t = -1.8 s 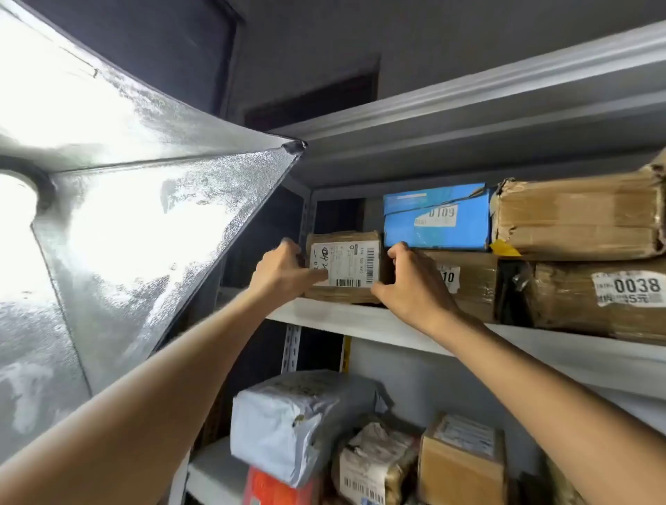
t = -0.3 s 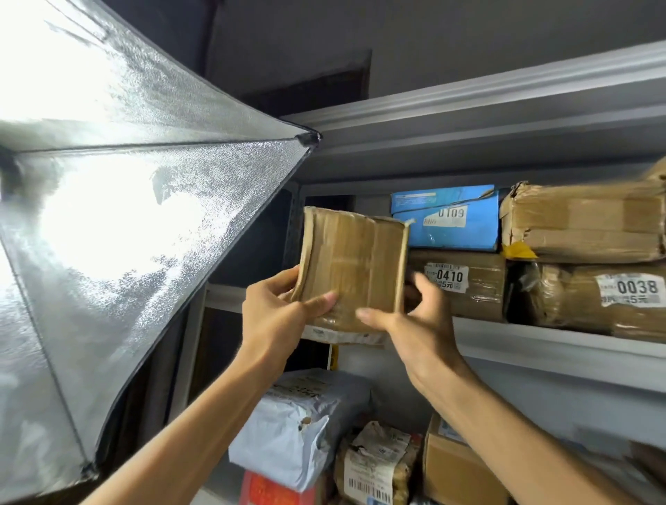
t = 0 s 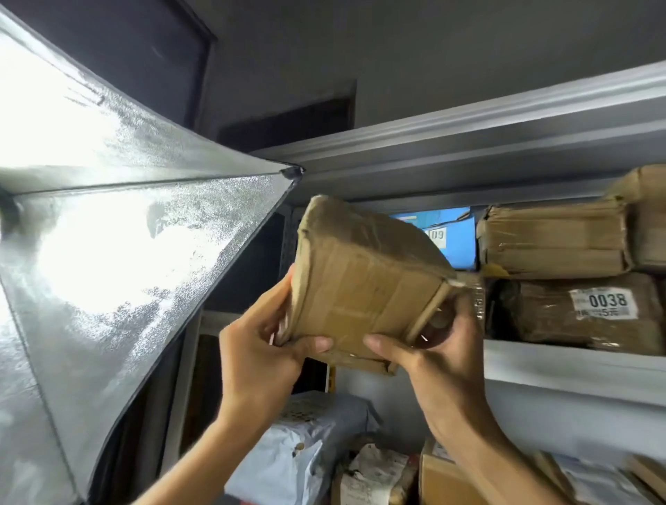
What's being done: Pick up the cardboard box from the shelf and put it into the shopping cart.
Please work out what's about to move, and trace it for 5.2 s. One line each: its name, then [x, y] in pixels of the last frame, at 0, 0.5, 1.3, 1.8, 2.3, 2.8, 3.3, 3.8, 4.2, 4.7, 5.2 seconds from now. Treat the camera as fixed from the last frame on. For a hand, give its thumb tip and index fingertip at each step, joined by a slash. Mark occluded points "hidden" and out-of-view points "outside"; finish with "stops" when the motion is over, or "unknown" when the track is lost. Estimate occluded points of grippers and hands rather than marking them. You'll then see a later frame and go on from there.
cardboard box with handwritten white label: [366, 286] [469, 241] [508, 167] [400, 209] [318, 280] [312, 285] [304, 285] [313, 286] [320, 276] stops
blue box labeled 0109: [442, 237] [442, 237] [442, 237] [442, 237] [442, 237] [442, 237] [442, 237] [442, 237] [442, 237] [423, 239] [411, 237]
left hand: [333, 347]/[303, 274] [432, 340]/[394, 228] [343, 232]/[361, 227] [318, 230]/[332, 220] [285, 314]/[287, 275] [292, 292]/[294, 272] [295, 293]/[288, 274] [312, 297]/[294, 266] [395, 262]/[371, 229] [403, 279]/[389, 208] [399, 268]/[382, 205]
right hand: [364, 351]/[408, 290] [463, 278]/[453, 259] [429, 263]/[455, 156] [390, 201]/[372, 166] [329, 316]/[360, 261] [328, 305]/[353, 265] [333, 295]/[352, 266] [336, 296]/[365, 268] [410, 270]/[425, 234] [457, 256]/[454, 205] [411, 214]/[461, 171]

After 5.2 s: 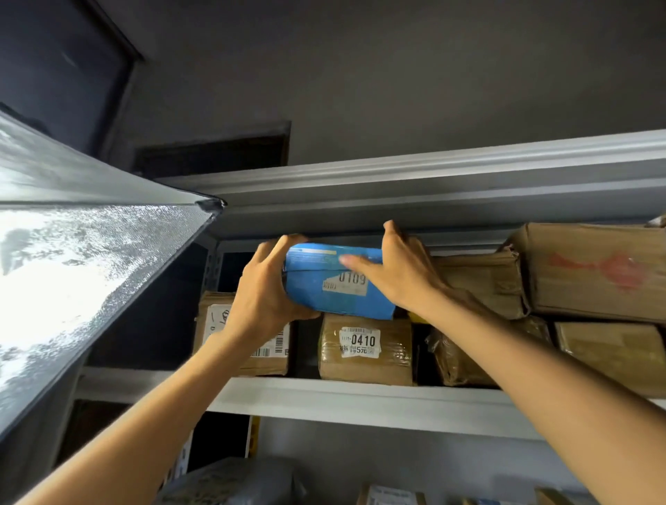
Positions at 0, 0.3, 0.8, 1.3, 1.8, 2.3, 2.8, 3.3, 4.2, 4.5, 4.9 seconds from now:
blue box labeled 0109: [339, 281] [339, 279] [348, 279] [325, 287] [374, 203] [352, 206] [318, 233] [282, 267] [285, 275] [291, 274] [291, 274]
worn cardboard box with yellow tape: [477, 284] [477, 284] [477, 284] [477, 284] [477, 284] [477, 284] [477, 284] [477, 284] [477, 284] [477, 284] [458, 285]
left hand: [327, 313]/[310, 246] [326, 323]/[296, 249] [318, 306]/[263, 259] [317, 382]/[279, 301] [363, 296]/[319, 214] [287, 209]/[312, 207] [284, 246]/[290, 233] [262, 280]/[242, 263] [264, 298]/[238, 269] [320, 287]/[292, 263] [446, 285]/[413, 263]
right hand: [340, 256]/[387, 216] [363, 222]/[396, 238] [356, 324]/[384, 283] [369, 350]/[404, 290] [407, 245]/[407, 239] [411, 208]/[384, 204] [359, 268]/[381, 191] [311, 288]/[329, 252] [303, 292]/[326, 272] [330, 289]/[347, 258] [475, 275]/[508, 228]

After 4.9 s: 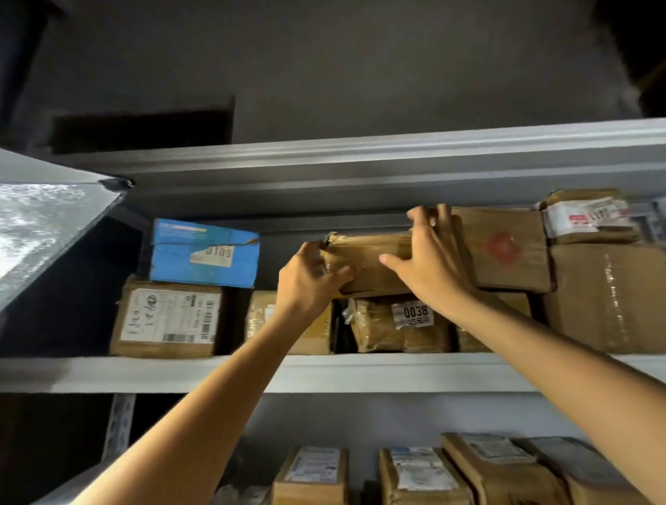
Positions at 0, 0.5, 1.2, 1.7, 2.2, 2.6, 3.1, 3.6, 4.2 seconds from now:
worn cardboard box with yellow tape: [373, 263] [371, 268] [376, 273] [371, 278] [459, 200] outside hidden hidden hidden
left hand: [356, 263]/[331, 244] [361, 262]/[336, 236] [352, 294]/[335, 264] [359, 321]/[342, 280] [455, 307]/[392, 230] outside unknown
right hand: [380, 253]/[411, 211] [375, 254]/[415, 234] [394, 300]/[410, 269] [402, 316]/[415, 263] [504, 296]/[537, 196] outside unknown

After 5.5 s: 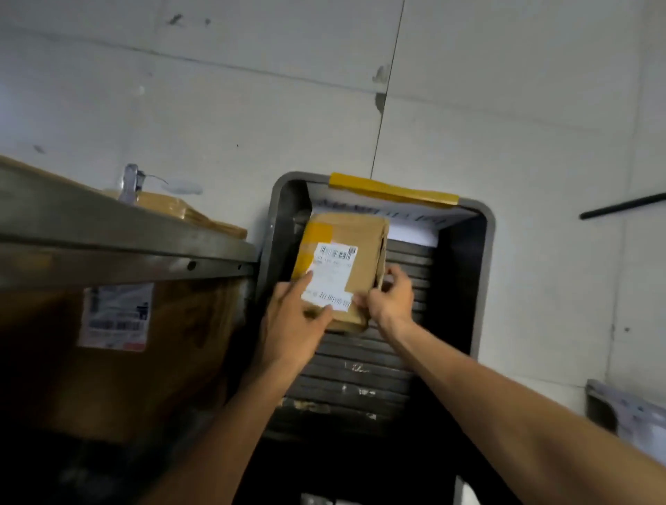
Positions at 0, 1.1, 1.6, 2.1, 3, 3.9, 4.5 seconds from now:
worn cardboard box with yellow tape: [339, 270] [343, 339] [343, 339] hidden hidden hidden hidden

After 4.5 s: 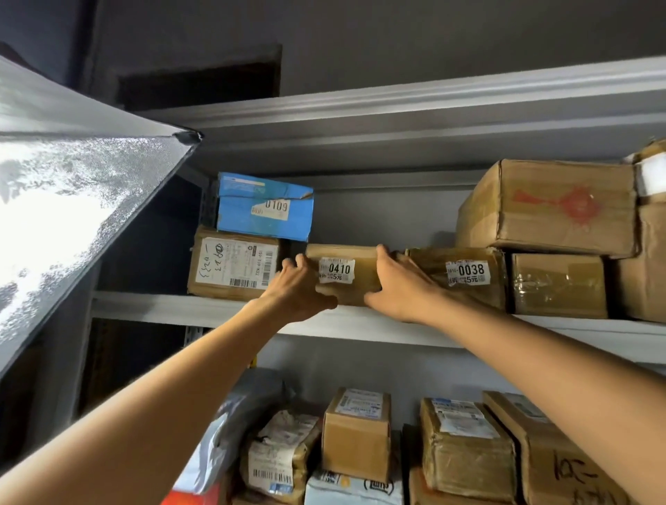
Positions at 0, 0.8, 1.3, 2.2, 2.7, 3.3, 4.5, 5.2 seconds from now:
cardboard box labeled 0410: [342, 274] [355, 270] [361, 270] [357, 285] [359, 265] [381, 235] [401, 198] [397, 134]
left hand: [338, 300]/[307, 261] [353, 269]/[305, 252] [324, 234]/[322, 241] [333, 275]/[328, 278] [329, 264]/[321, 257] [351, 287]/[318, 240] [395, 189]/[347, 165] [367, 106]/[354, 132]
right hand: [364, 294]/[378, 245] [360, 276]/[395, 240] [405, 248]/[440, 238] [376, 271]/[402, 269] [379, 268]/[406, 256] [409, 274]/[434, 224] [445, 211]/[438, 203] [426, 88]/[411, 102]

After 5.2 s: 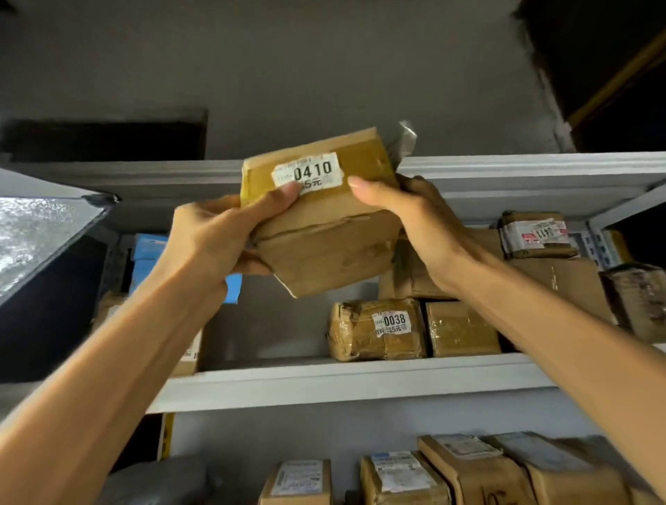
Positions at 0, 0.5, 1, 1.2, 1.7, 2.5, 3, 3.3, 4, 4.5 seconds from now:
cardboard box labeled 0410: [323, 210] [297, 305] [275, 339] [269, 328] [258, 332] [252, 334] stops
crumpled taped box labeled 0038: [378, 330] [378, 330] [378, 330] [378, 330] [378, 330] [385, 335] [385, 328] [385, 326] [397, 329] [397, 329]
cardboard box with red knot print: [442, 266] [442, 266] [442, 266] [442, 266] [442, 266] [442, 266] [442, 266] [442, 266] [448, 259] [455, 260]
left hand: [296, 188]/[284, 205] [274, 316]/[255, 276] [262, 345]/[237, 311] [256, 324]/[234, 306] [243, 331]/[209, 312] [362, 339]/[352, 308] [377, 346]/[345, 295] [397, 340]/[352, 302] [420, 303]/[371, 272] [450, 263]/[426, 242]
right hand: [344, 179]/[333, 184] [330, 310]/[340, 291] [298, 341]/[304, 327] [290, 333]/[291, 315] [275, 337]/[297, 320] [405, 348]/[410, 329] [395, 347]/[409, 319] [399, 342]/[405, 302] [472, 291]/[475, 300] [465, 259]/[489, 253]

